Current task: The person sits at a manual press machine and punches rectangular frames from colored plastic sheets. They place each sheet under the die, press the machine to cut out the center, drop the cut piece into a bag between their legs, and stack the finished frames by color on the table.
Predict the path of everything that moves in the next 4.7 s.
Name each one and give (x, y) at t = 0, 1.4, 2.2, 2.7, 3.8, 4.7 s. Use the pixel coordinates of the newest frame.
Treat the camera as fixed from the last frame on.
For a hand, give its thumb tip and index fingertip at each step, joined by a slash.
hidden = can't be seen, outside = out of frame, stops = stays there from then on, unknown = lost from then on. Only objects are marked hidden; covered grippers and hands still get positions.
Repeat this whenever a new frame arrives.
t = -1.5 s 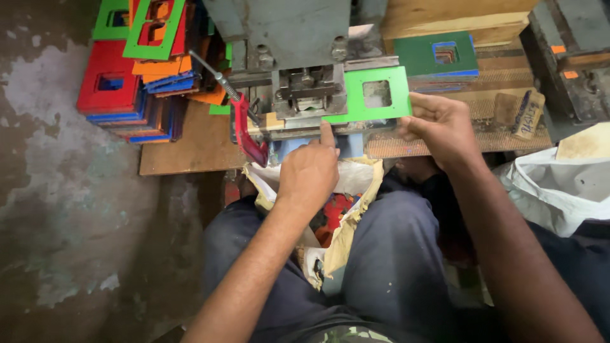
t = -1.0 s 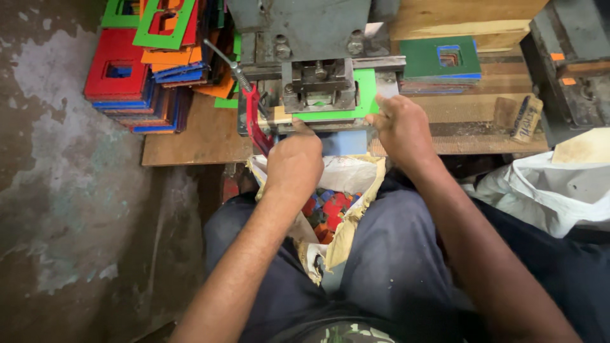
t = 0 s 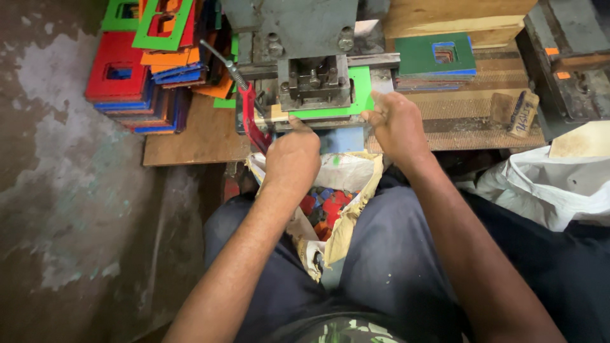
light green plastic sheet: (332, 94) (330, 93) (360, 153) (279, 325) outside outside
left hand: (303, 145)/(288, 115) (294, 222)/(285, 202) (303, 212)/(301, 196) outside/(179, 332) unknown
right hand: (364, 114)/(374, 92) (359, 96)/(368, 81) (400, 161)/(398, 153) outside/(346, 339) outside outside

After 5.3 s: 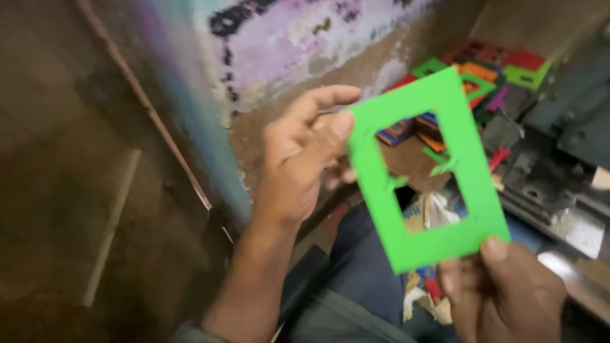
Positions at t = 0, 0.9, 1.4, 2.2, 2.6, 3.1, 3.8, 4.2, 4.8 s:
light green plastic sheet: (426, 171) (461, 75) stops
dark green plastic sheet: outside outside outside outside outside outside outside (585, 233) (578, 220)
left hand: (341, 122)/(353, 105) (452, 75)/(450, 81) (450, 80)/(436, 72) (426, 148)/(424, 144) (436, 155)/(436, 152) (450, 164)/(448, 160) (513, 206)/(515, 199) (557, 240)/(578, 211) (540, 229)/(558, 198)
right hand: (495, 248)/(456, 244) (493, 260)/(485, 255) outside outside outside outside outside outside outside

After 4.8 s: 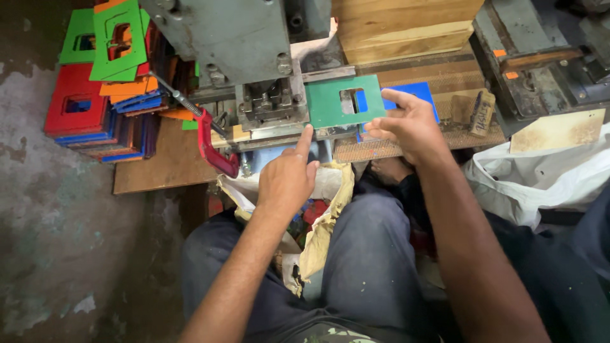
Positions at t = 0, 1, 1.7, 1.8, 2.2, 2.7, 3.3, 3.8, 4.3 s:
dark green plastic sheet: (345, 101) (332, 104) (293, 112) stops
left hand: (317, 167)/(305, 124) (323, 168)/(295, 129) (286, 170)/(251, 135) stops
right hand: (377, 121)/(383, 94) (369, 122)/(372, 102) (326, 128)/(334, 111) (327, 128)/(335, 110) (328, 128)/(336, 110) (328, 128)/(337, 108) (329, 120)/(335, 108) (328, 119)/(334, 106) (326, 118)/(328, 106)

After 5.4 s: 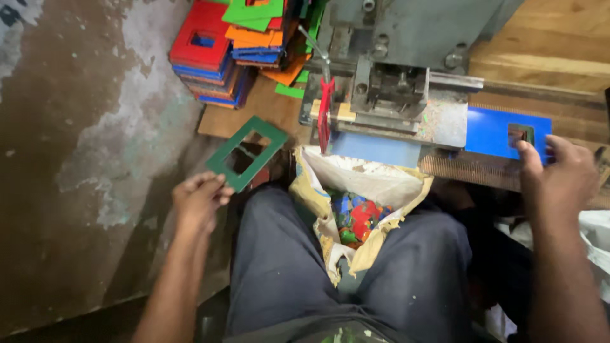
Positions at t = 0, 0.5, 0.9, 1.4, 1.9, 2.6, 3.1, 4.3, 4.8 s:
dark green plastic sheet: (247, 153) (269, 102) stops
blue plastic sheet: (507, 134) (509, 134) (540, 122) (460, 115) (453, 112) (401, 106) stops
left hand: (221, 175)/(219, 175) (259, 119)/(258, 122) (286, 157)/(276, 172) (412, 171)/(420, 126) (401, 171)/(409, 128) (365, 160)/(356, 119) (372, 160)/(357, 120) (339, 237)/(338, 214) (336, 234)/(335, 214)
right hand: (523, 148)/(547, 146) (540, 145)/(554, 144) (586, 131)/(582, 141) (496, 128)/(490, 126) (480, 141)/(489, 119) (427, 134)/(443, 114) (428, 135)/(445, 112) (431, 127)/(444, 113) (434, 121)/(440, 112)

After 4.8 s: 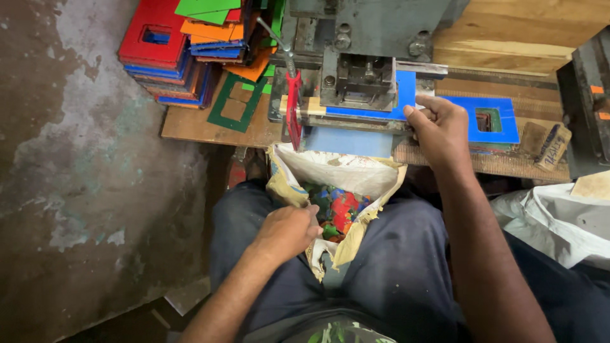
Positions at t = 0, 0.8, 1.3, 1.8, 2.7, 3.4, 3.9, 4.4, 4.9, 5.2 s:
blue plastic sheet: (373, 96) (382, 101) (371, 183) (223, 153) (242, 101) stops
blue plastic sheet with scratch: (477, 119) (477, 119) (477, 119) (478, 119) (484, 109) (438, 102) (430, 102) (434, 104) stops
left hand: (318, 231)/(315, 210) (322, 225)/(316, 206) (329, 200)/(332, 198) (201, 179)/(202, 183) (260, 152)/(252, 162) (378, 166)/(389, 120) (376, 163)/(387, 121) (380, 166)/(391, 123) (386, 168)/(392, 122) (385, 167)/(389, 120)
right hand: (406, 110)/(411, 100) (416, 115)/(417, 105) (430, 191)/(427, 172) (491, 130)/(507, 137) (526, 131)/(521, 123) (472, 119)/(470, 111) (460, 116)/(460, 108) (465, 118)/(464, 107) (449, 130)/(457, 107) (452, 128)/(458, 106)

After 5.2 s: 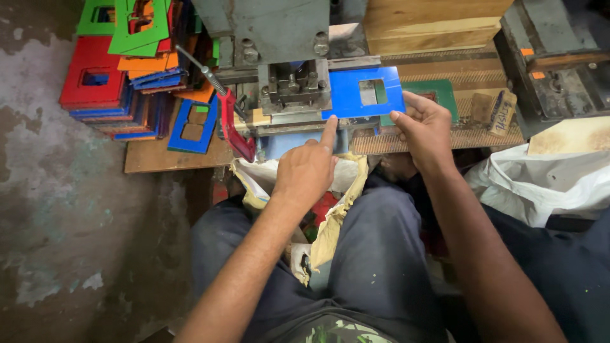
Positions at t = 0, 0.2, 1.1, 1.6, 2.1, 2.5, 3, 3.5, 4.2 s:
blue plastic sheet with scratch: (363, 92) (363, 93) (360, 92) (329, 95) (309, 98) stops
left hand: (336, 162)/(329, 116) (336, 162)/(329, 117) (337, 161)/(329, 117) (313, 160)/(297, 119) (298, 157)/(278, 120) (297, 159)/(277, 119) (297, 161)/(277, 121) (298, 160)/(278, 120) (296, 197)/(286, 163)
right hand: (392, 113)/(394, 91) (391, 113)/(395, 90) (391, 114)/(395, 89) (362, 114)/(373, 92) (343, 119)/(354, 102) (344, 117)/(354, 101) (343, 118)/(354, 99) (343, 116)/(355, 95) (345, 103)/(352, 89)

